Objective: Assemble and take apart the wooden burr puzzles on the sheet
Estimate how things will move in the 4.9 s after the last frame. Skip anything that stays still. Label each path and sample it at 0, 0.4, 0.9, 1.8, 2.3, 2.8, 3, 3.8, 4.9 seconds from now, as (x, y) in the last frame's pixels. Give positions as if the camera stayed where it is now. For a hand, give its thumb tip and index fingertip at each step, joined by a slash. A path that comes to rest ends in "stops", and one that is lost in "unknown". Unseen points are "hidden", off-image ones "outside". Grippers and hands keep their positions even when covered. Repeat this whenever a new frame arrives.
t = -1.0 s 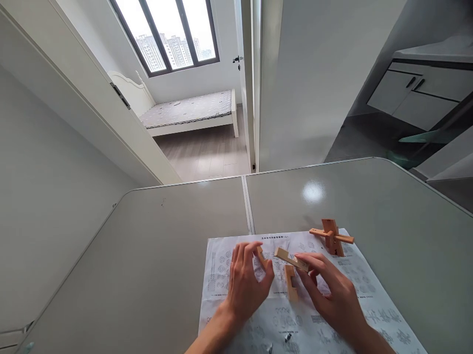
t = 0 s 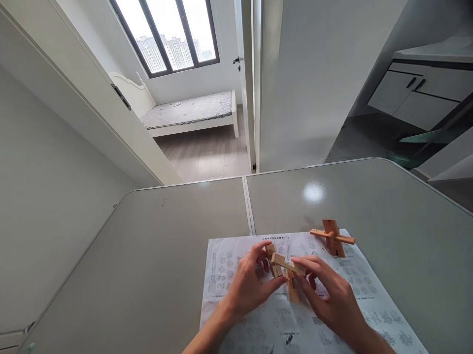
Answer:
light notched wooden puzzle piece: (287, 265) (283, 271) stops
light notched wooden puzzle piece: (274, 262) (281, 268) (283, 277) (283, 284) stops
left hand: (285, 281)/(273, 246) (287, 290)/(280, 251) (290, 296)/(283, 256) (279, 274)/(284, 265) stops
right hand: (300, 276)/(291, 265) (295, 278)/(291, 269) (297, 279)/(291, 270) (293, 280)/(289, 272) (294, 279)/(288, 271) (293, 281)/(290, 273) (294, 281)/(290, 274) (292, 281)/(289, 273) (295, 280)/(292, 278)

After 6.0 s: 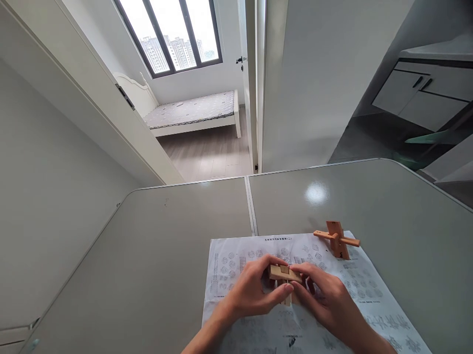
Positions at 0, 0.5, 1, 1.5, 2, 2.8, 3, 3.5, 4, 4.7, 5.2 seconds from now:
left hand: (289, 289)/(286, 270) (293, 303)/(288, 271) (290, 297)/(289, 272) (288, 293)/(289, 272) (289, 296)/(290, 272) (288, 284)/(288, 271) (283, 276)/(288, 270) (282, 275)/(287, 270) (282, 274)/(288, 271) (280, 271)/(288, 271) (282, 283)/(290, 271)

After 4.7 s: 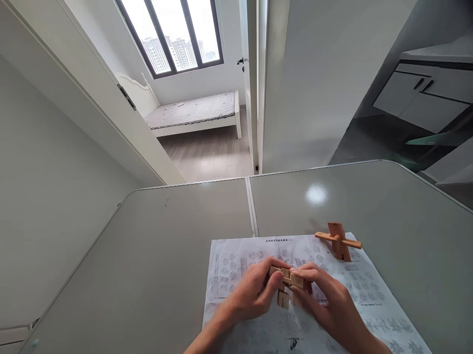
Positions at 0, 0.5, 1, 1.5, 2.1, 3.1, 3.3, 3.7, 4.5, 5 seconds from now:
light notched wooden puzzle piece: (284, 290) (288, 292) (285, 290) (292, 288) stops
left hand: (281, 273)/(289, 272) (284, 285)/(291, 273) (286, 287)/(290, 271) (304, 322)/(290, 271) (301, 319)/(290, 270) (301, 319)/(287, 270) (302, 318)/(288, 271) (304, 320)/(290, 269) (306, 322)/(291, 267) (283, 280)/(289, 269)
right hand: (296, 286)/(293, 281) (295, 286)/(291, 282) (295, 283)/(288, 282) (303, 276)/(300, 280) (304, 280)/(301, 280) (305, 291)/(297, 285) (304, 290)/(300, 279) (305, 282)/(298, 283) (301, 277)/(304, 297) (297, 279)/(301, 296)

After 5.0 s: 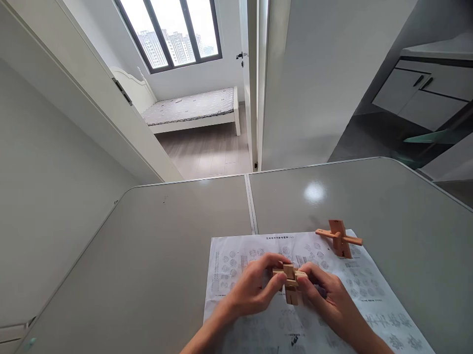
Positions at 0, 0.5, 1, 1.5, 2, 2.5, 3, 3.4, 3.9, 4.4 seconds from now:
light notched wooden puzzle piece: (290, 276) (289, 276) (279, 254) (271, 246) (275, 250) (275, 250) (273, 250) (289, 266) (298, 275) (296, 275)
light notched wooden puzzle piece: (291, 286) (291, 290) (282, 264) (274, 252) (278, 257) (279, 257) (277, 258) (290, 275) (295, 283) (297, 284)
light notched wooden puzzle piece: hidden hidden (296, 287) (299, 283) (315, 266) (315, 253) (295, 256) (299, 265) (305, 275) (305, 285)
left hand: (284, 277)/(290, 266) (286, 278)/(290, 271) (293, 287)/(278, 249) (286, 269)/(270, 242) (288, 278)/(273, 244) (288, 278)/(273, 245) (283, 274)/(270, 242) (293, 282)/(289, 257) (294, 291)/(300, 265) (305, 312)/(300, 263)
right hand: (298, 276)/(301, 293) (297, 276)/(302, 295) (301, 269)/(301, 262) (295, 299)/(292, 266) (332, 253)/(300, 259) (312, 256)/(302, 257) (299, 265)/(303, 290) (303, 269)/(330, 315) (307, 277)/(324, 309) (309, 273)/(329, 314)

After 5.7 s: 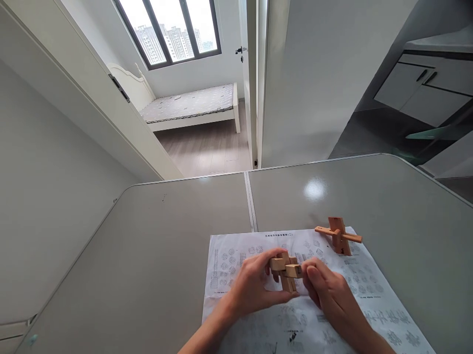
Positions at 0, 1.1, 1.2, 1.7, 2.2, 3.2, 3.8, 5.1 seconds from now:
light notched wooden puzzle piece: (285, 265) (293, 262) (304, 245) (315, 236) stops
light notched wooden puzzle piece: (287, 275) (293, 264) (302, 246) (314, 237) stops
light notched wooden puzzle piece: (293, 270) (295, 266) (305, 251) (317, 239) (312, 236) stops
left hand: (298, 299)/(288, 255) (293, 298)/(285, 244) (284, 274)/(279, 238) (274, 253)/(274, 245) (274, 255)/(277, 256) (276, 259)/(281, 261) (276, 258)/(279, 260) (273, 254)/(278, 260)
right hand: (304, 268)/(307, 287) (305, 260)/(302, 289) (311, 251)/(303, 273) (324, 244)/(314, 251) (306, 261)/(303, 270) (311, 276)/(312, 283) (384, 257)/(374, 271) (356, 239)/(350, 228)

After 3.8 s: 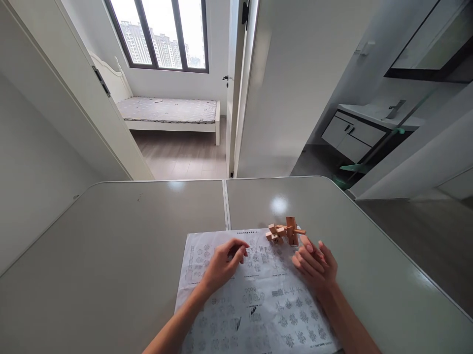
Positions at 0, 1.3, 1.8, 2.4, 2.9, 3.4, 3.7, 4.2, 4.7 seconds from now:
reddish-brown wooden cross puzzle: (293, 231) (288, 229) (290, 228) (276, 239) (229, 249) (228, 247) (230, 247) (229, 242) (228, 243)
left hand: (246, 248)/(249, 252) (244, 246)/(248, 253) (244, 236)/(247, 244) (225, 247)/(228, 248) (229, 264)/(235, 236) (227, 249)/(233, 235) (229, 250)/(232, 233) (227, 247)/(224, 229) (230, 259)/(227, 226)
right hand: (315, 241)/(311, 254) (302, 235)/(300, 228) (302, 233)/(303, 235) (291, 233)/(292, 251) (242, 253)/(245, 259) (240, 239)/(240, 249) (241, 239)/(237, 243) (239, 238)/(231, 238) (238, 239)/(233, 242)

